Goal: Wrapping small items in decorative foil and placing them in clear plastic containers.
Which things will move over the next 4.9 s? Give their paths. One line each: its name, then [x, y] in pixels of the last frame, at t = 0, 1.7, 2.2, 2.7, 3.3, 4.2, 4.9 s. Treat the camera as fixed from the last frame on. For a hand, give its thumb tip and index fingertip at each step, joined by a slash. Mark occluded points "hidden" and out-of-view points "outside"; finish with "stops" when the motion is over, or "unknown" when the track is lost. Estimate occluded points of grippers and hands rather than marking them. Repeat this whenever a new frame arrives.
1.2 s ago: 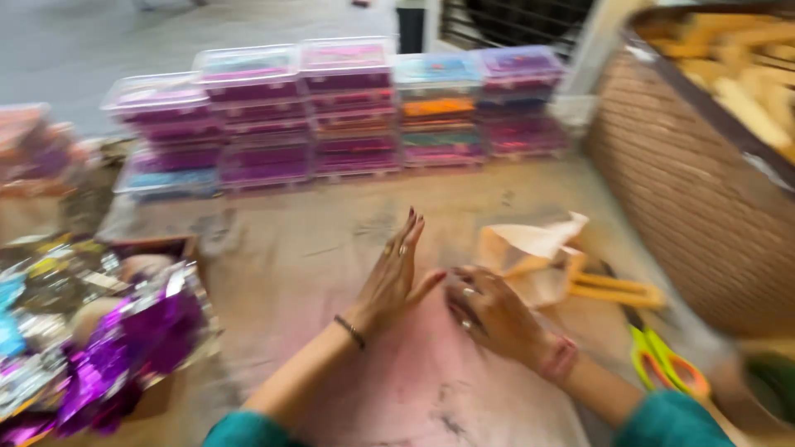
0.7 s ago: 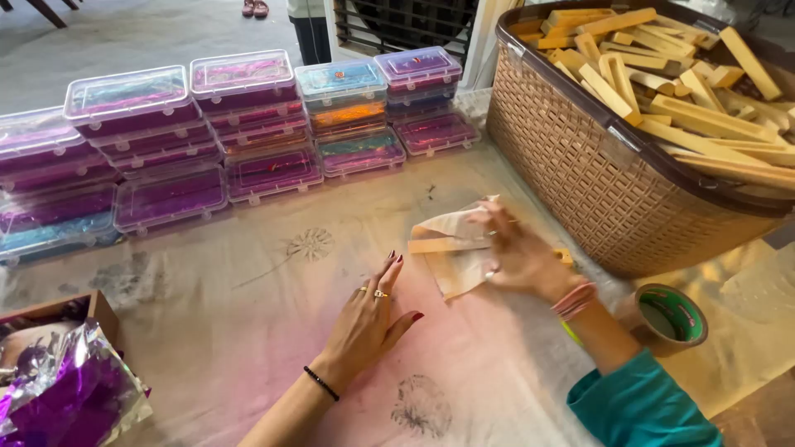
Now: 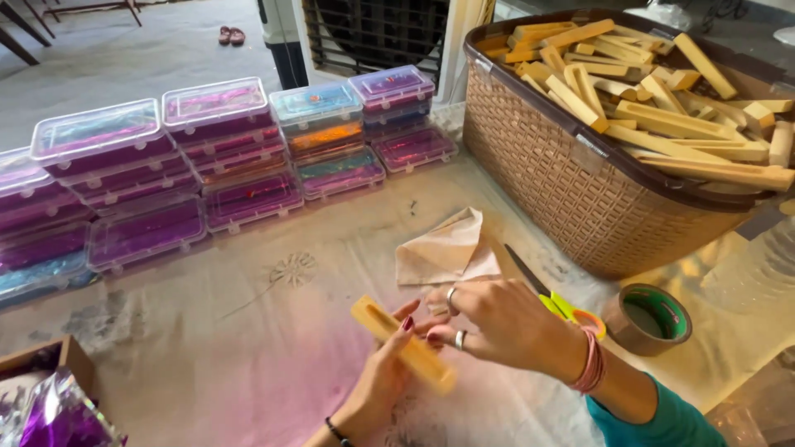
slotted wooden block: [402, 344] hidden [401, 351] [404, 354] [387, 354] [374, 351] [378, 344]
slotted wooden block: hidden [591, 77] [621, 43] [582, 35] [388, 302] [384, 335] [389, 327]
slotted wooden block: hidden [635, 108] [666, 12] outside [392, 254] hidden [479, 146]
slotted wooden block: hidden hidden hidden hidden hidden [580, 105] [450, 128]
right hand: [441, 327]/[446, 302] [589, 75]/[605, 55] [625, 43]/[650, 27] [594, 30]/[612, 9] [398, 302]/[402, 278] [581, 118]/[577, 90] [499, 174]/[486, 122]

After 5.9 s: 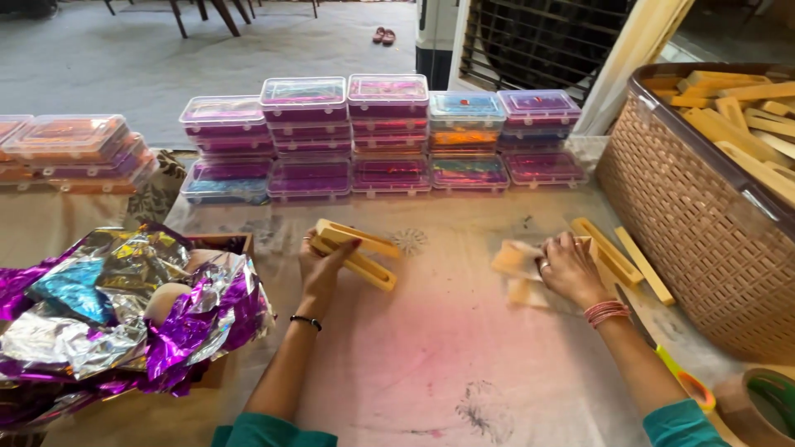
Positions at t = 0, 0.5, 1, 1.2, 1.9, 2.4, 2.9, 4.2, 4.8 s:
pale pink cloth: [527, 271] [487, 238] [486, 240] [439, 268] [430, 272] [430, 269] [448, 268] [429, 265] [433, 261]
slotted wooden block: [358, 263] [344, 254] [335, 260] stops
slotted wooden block: [358, 238] [315, 233] [445, 264] [457, 261] [458, 263] [455, 265] [450, 261] stops
left hand: [355, 242]/[337, 229] [331, 230]/[305, 220] [434, 286]/[425, 271] [432, 281]/[425, 258] [432, 290]/[421, 272] [433, 294]/[424, 273] [439, 293]/[426, 272] [428, 283]/[426, 249] [427, 284]/[425, 244]
right hand: [540, 264]/[543, 253] [511, 231]/[516, 217] [498, 244]/[490, 231] [449, 289]/[438, 271] [438, 300]/[431, 284] [436, 298]/[431, 286] [448, 297]/[438, 277] [438, 296]/[417, 268] [440, 298]/[425, 263]

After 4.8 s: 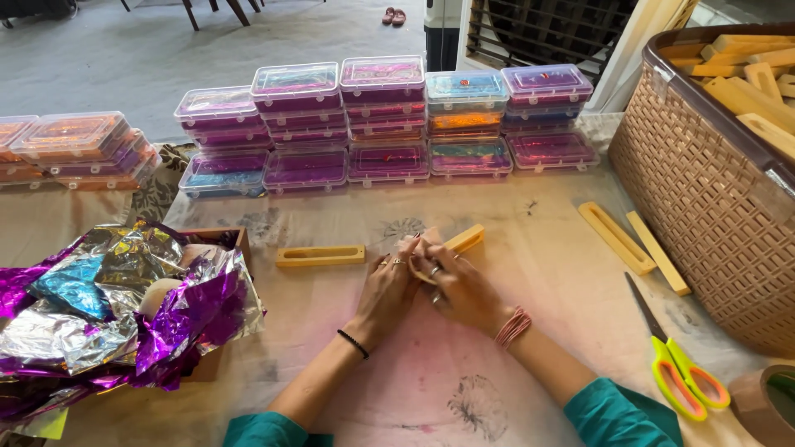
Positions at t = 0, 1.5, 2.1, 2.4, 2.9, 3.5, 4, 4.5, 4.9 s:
pale pink cloth: [424, 252] [464, 224] [477, 232] [474, 230] [463, 233] [475, 231] [469, 231] [457, 234] [455, 245]
slotted wooden block: [450, 248] [437, 250] [441, 252] [437, 254] [439, 255] [437, 256] [434, 261] [434, 261] [428, 268]
left hand: [420, 276]/[416, 235] [420, 271]/[419, 259] [412, 269]/[418, 251] [419, 278]/[419, 249] [422, 277]/[418, 253] [417, 266]/[417, 261] [420, 270]/[424, 262] [420, 271]/[425, 264] [427, 283]/[430, 250]
right hand: [435, 290]/[418, 254] [470, 256]/[463, 223] [490, 249]/[485, 225] [473, 256]/[477, 225] [477, 261]/[466, 236] [484, 250]/[479, 224] [469, 255]/[471, 240] [461, 259]/[459, 239] [465, 257]/[462, 237]

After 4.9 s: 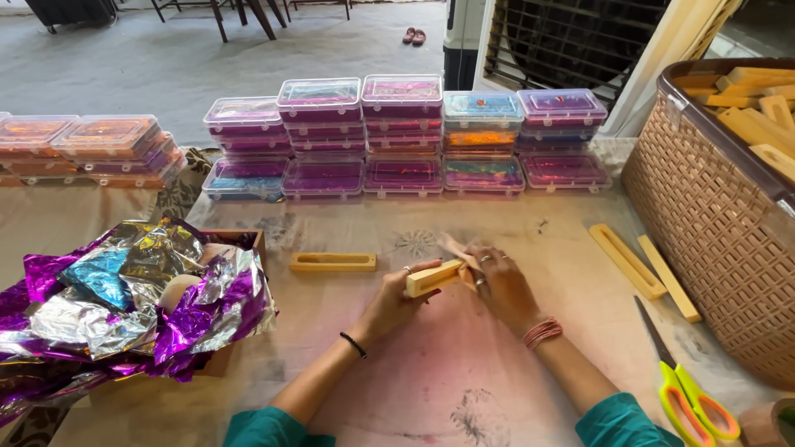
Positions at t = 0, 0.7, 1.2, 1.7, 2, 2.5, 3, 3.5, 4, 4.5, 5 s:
pale pink cloth: [463, 257] [473, 259] [437, 288] [440, 287] [461, 259] [443, 268] [489, 260] [470, 271] [488, 273] [435, 275] [423, 269]
slotted wooden block: [436, 277] [418, 258] [444, 259] [441, 260] [441, 269] [440, 267] [442, 270] [451, 283] [456, 278] [439, 262] [430, 250]
left hand: [435, 292]/[439, 259] [414, 264]/[435, 265] [419, 271]/[437, 280] [419, 271]/[434, 288] [426, 273]/[434, 296] [420, 269]/[429, 299] [431, 275]/[438, 290] [438, 283]/[449, 303] [453, 300]/[449, 277] [425, 282]/[439, 272] [409, 271]/[430, 282]
right hand: [473, 269]/[471, 249] [500, 252]/[496, 241] [431, 314]/[426, 310] [431, 311]/[427, 292] [450, 271]/[460, 260] [441, 290]/[443, 279] [502, 252]/[505, 244] [493, 247]/[478, 249] [506, 243]/[489, 251] [436, 309]/[435, 303] [444, 303]/[425, 278]

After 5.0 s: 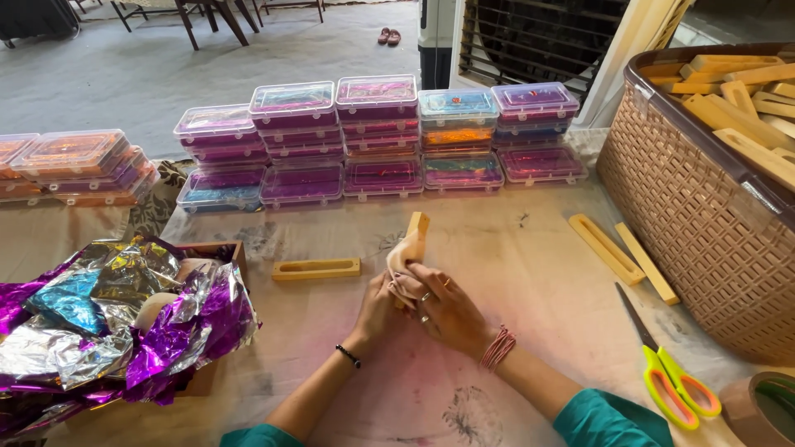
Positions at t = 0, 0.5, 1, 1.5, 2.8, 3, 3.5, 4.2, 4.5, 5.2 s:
pale pink cloth: [404, 267] [435, 267] [457, 252] [442, 252] [431, 248] [442, 239] [433, 242] [445, 256] [438, 275] [449, 267]
slotted wooden block: [411, 248] [419, 266] [424, 277] [418, 275] [408, 274] [414, 279] [410, 279] [426, 277] [426, 278] [427, 284]
left hand: [391, 270]/[413, 280] [408, 273]/[423, 287] [407, 273]/[416, 297] [397, 268]/[419, 286] [416, 289]/[414, 264] [407, 283]/[421, 267] [399, 274]/[409, 299] [414, 279]/[422, 292] [417, 284]/[423, 279] [409, 287]/[418, 304]
right hand: [427, 300]/[406, 277] [443, 266]/[443, 253] [457, 257]/[461, 245] [446, 264]/[441, 247] [433, 289]/[417, 260] [455, 269]/[448, 238] [440, 278]/[433, 260] [440, 278]/[440, 263] [438, 292]/[441, 273] [454, 286]/[456, 269]

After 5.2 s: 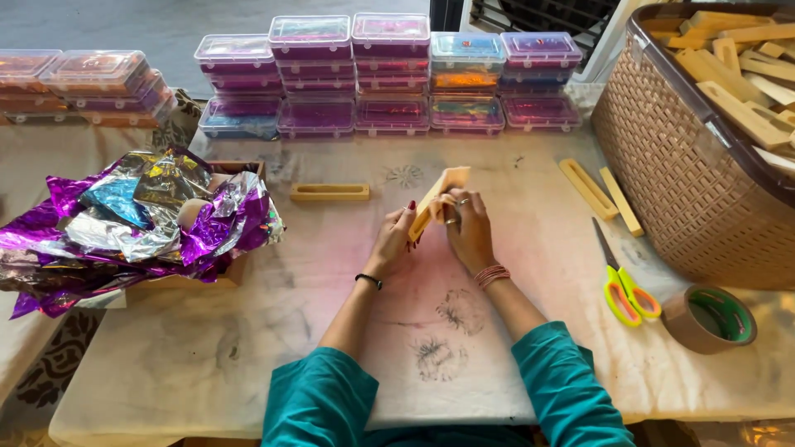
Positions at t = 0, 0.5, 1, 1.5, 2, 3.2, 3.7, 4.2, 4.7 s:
pale pink cloth: [448, 190] [451, 182] [445, 174] [443, 183] [443, 191] [418, 211] [414, 211] [481, 192] [449, 194]
slotted wooden block: [427, 207] [425, 210] [424, 210] [426, 207] [431, 202] [417, 188] [413, 192] [452, 224] [454, 193]
left hand: [412, 208]/[418, 225] [414, 205]/[422, 224] [411, 204]/[422, 226] [420, 208]/[430, 215] [424, 213]/[427, 211] [403, 203]/[412, 199] [401, 210]/[413, 222] [434, 226]/[441, 243] [437, 224]/[424, 198]
right hand: [451, 207]/[454, 191] [453, 213]/[450, 186] [450, 202]/[444, 177] [452, 211]/[443, 182] [448, 218]/[442, 194] [423, 218]/[421, 204] [419, 220]/[419, 213] [492, 191]/[477, 187] [459, 206]/[456, 198]

